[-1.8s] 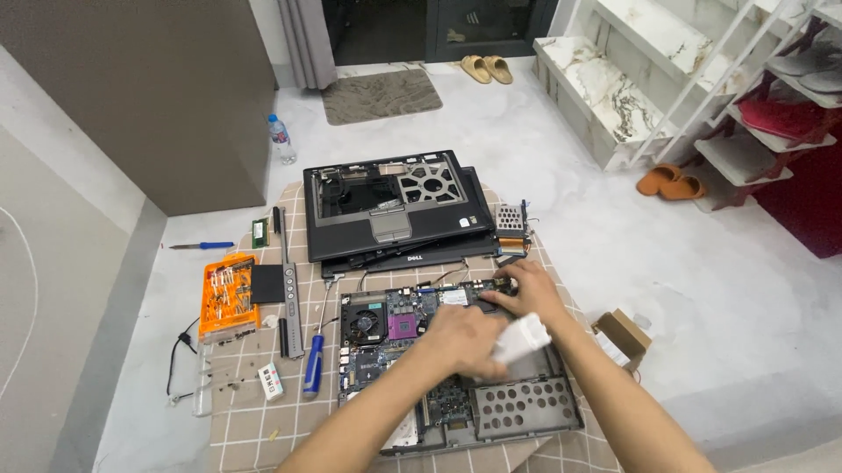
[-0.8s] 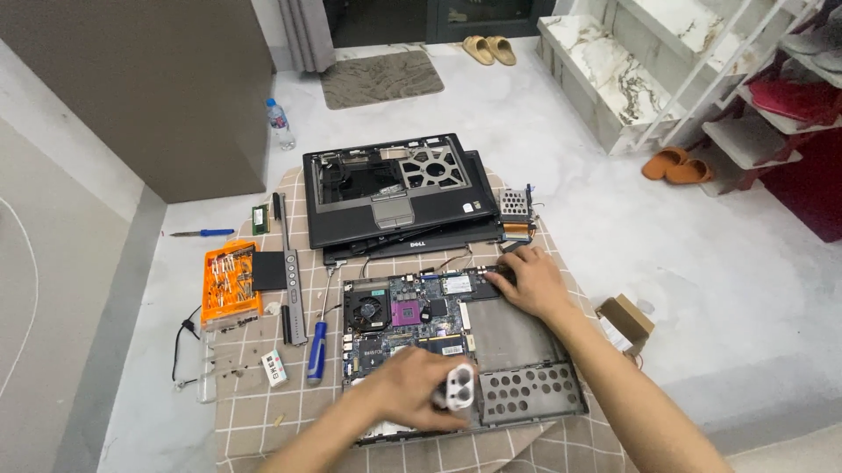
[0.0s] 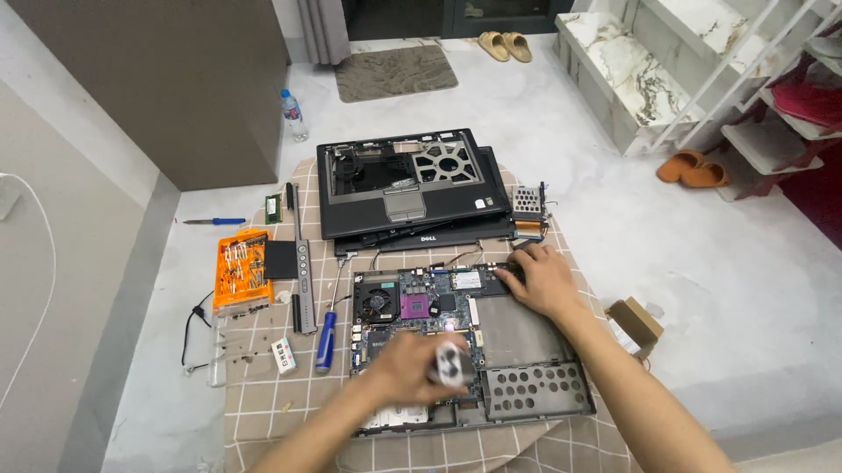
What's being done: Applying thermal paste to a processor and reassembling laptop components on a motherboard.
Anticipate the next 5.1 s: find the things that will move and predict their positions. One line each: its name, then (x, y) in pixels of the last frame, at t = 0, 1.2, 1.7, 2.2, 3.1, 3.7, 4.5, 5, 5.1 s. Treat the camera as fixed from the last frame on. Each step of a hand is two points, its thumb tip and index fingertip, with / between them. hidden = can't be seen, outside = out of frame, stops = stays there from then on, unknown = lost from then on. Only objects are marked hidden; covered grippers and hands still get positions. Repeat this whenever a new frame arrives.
white cleaning brush: (450, 365) (384, 301) (380, 302) (353, 302) (329, 307) (296, 263) (322, 276) (372, 281) (391, 296)
left hand: (463, 385)/(459, 356) (397, 332)/(389, 295) (395, 336)/(385, 291) (373, 333)/(368, 307) (348, 336)/(349, 301) (333, 265)/(309, 266) (361, 283)/(324, 269) (404, 299)/(378, 284) (412, 320)/(387, 283)

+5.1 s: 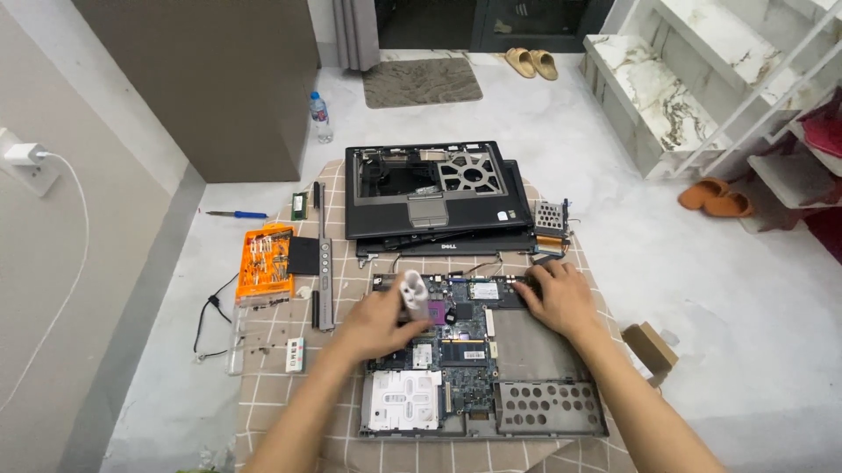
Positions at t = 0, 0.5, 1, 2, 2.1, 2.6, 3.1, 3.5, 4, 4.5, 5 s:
white cleaning brush: (414, 297) (382, 294) (365, 322) (360, 350) (382, 344) (467, 388) (546, 321) (543, 311) (558, 345) stops
thin clear plastic tube: hidden hidden hidden hidden hidden hidden hidden hidden hidden (363, 311) (414, 371)
screwdriver with thick blue handle: (339, 368) (339, 368) (339, 368) (339, 368) (339, 368) (339, 368) (339, 368) (338, 368) (339, 351) (349, 346) (356, 342)
left hand: (431, 322)/(407, 285) (395, 323)/(385, 296) (375, 357)/(361, 323) (431, 393)/(431, 352) (431, 403)/(432, 357) (483, 424)/(458, 380) (340, 383)/(313, 359) (340, 384)/(326, 364) (351, 365)/(331, 356) (378, 327)/(364, 291) (403, 375)/(429, 333)
right hand: (520, 284)/(530, 275) (520, 283)/(530, 275) (520, 282)/(529, 274) (518, 284)/(528, 272) (518, 285)/(528, 272) (488, 420)/(453, 324) (535, 325)/(549, 291) (525, 327)/(543, 300) (416, 365)/(413, 328) (414, 362)/(415, 324) (431, 363)/(414, 322)

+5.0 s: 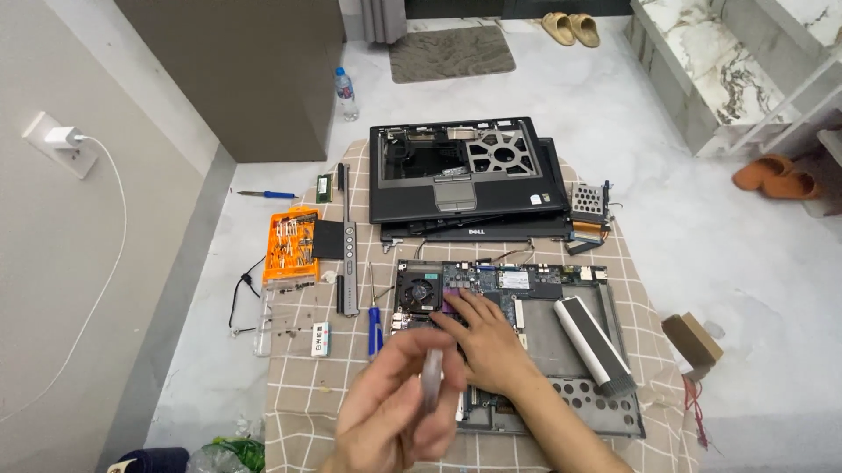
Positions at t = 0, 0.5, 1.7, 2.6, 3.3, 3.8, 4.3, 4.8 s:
white cleaning brush: (592, 343) (592, 343) (592, 343) (571, 330) (507, 313) (496, 316) (519, 317) (520, 348)
thin clear plastic tube: (432, 378) (438, 407) (378, 306) hidden (350, 346) stops
left hand: (419, 382)/(449, 337) (423, 413)/(456, 371) (388, 316)/(383, 292) (369, 326)/(361, 301) (433, 410)/(432, 365) (426, 414)/(427, 366) (424, 418)/(427, 367) (418, 439)/(426, 364)
right hand: (452, 357)/(436, 314) (451, 362)/(436, 314) (451, 399)/(458, 332) (573, 357)/(596, 341) (482, 327)/(501, 295) (470, 331)/(487, 302) (492, 329)/(509, 303) (496, 359)/(506, 327)

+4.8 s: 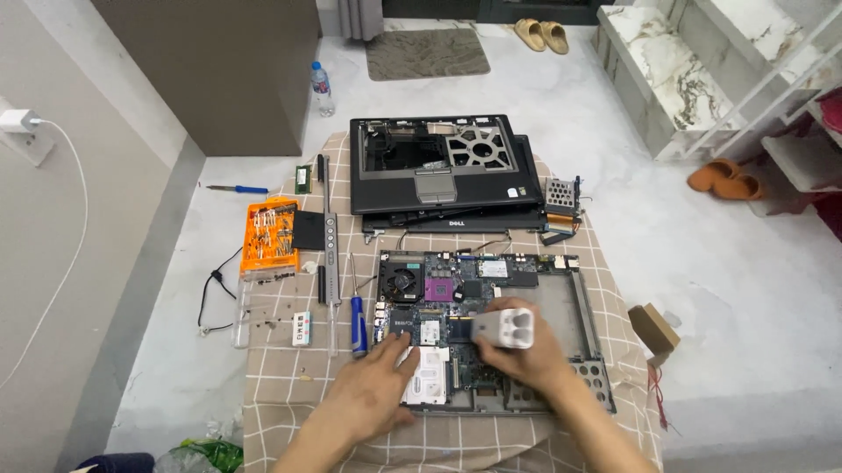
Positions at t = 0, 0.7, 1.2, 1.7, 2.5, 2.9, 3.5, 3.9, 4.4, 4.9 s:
white cleaning brush: (504, 328) (475, 368) (525, 360) (605, 368) (481, 326) (473, 285) (462, 254) (442, 261) (386, 292) (406, 301)
left hand: (406, 423)/(412, 350) (402, 428)/(411, 350) (402, 427)/(411, 345) (404, 423)/(413, 340) (409, 428)/(417, 346) (409, 430)/(416, 344) (409, 433)/(416, 347) (412, 423)/(418, 344) (412, 417)/(412, 347) (409, 403)/(415, 359)
right hand: (479, 343)/(489, 311) (452, 382)/(460, 349) (495, 375)/(511, 337) (577, 385)/(585, 352) (462, 347)/(463, 319) (453, 307)/(461, 271) (446, 280)/(454, 250) (430, 286)/(432, 249) (373, 321)/(379, 275) (390, 325)/(400, 286)

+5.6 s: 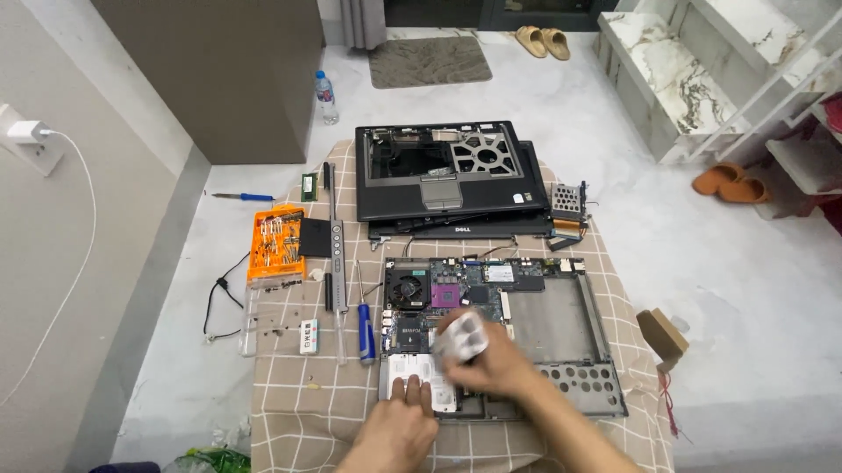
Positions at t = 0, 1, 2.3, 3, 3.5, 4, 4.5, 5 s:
white cleaning brush: (459, 339) (424, 399) (537, 284) (555, 272) (570, 297) (580, 268) (630, 261) (627, 266)
left hand: (419, 427)/(423, 391) (396, 351)/(413, 304) (396, 357)/(424, 301) stops
right hand: (449, 364)/(443, 333) (405, 412)/(404, 379) (512, 295)/(528, 271) (538, 283)/(545, 249) (543, 315)/(558, 284) (566, 287)/(569, 254) (614, 263)/(632, 251) (620, 267)/(666, 249)

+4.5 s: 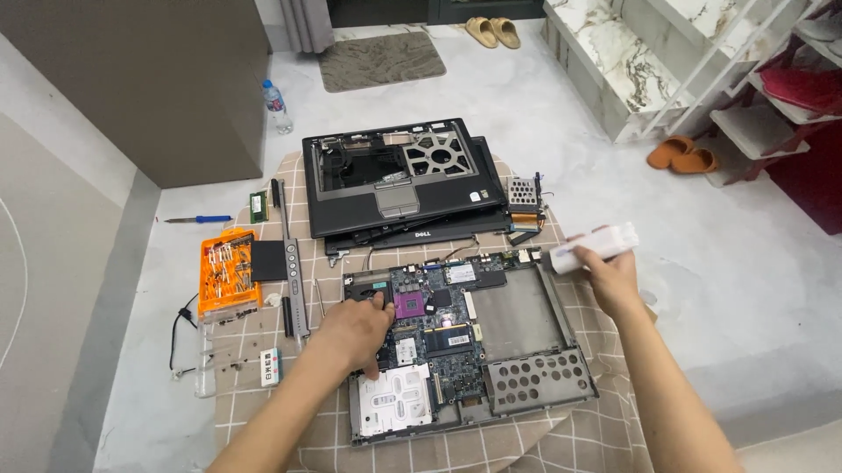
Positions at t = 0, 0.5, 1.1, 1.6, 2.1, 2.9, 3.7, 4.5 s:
white cleaning brush: (593, 247) (591, 253) (630, 340) (549, 279) (531, 293) (518, 309) (457, 313) (220, 258)
left hand: (364, 375)/(387, 313) (366, 374)/(387, 311) (361, 371)/(387, 305) (358, 373)/(385, 310) (357, 375)/(385, 309) (361, 373)/(390, 306) (416, 393)/(409, 299) (238, 276)/(200, 274)
right hand: (578, 251)/(594, 237) (584, 255)/(627, 231) (626, 353)/(668, 313) (537, 294)/(571, 263) (524, 309)/(545, 278) (509, 327)/(538, 304) (448, 329)/(478, 275) (408, 287)/(420, 261)

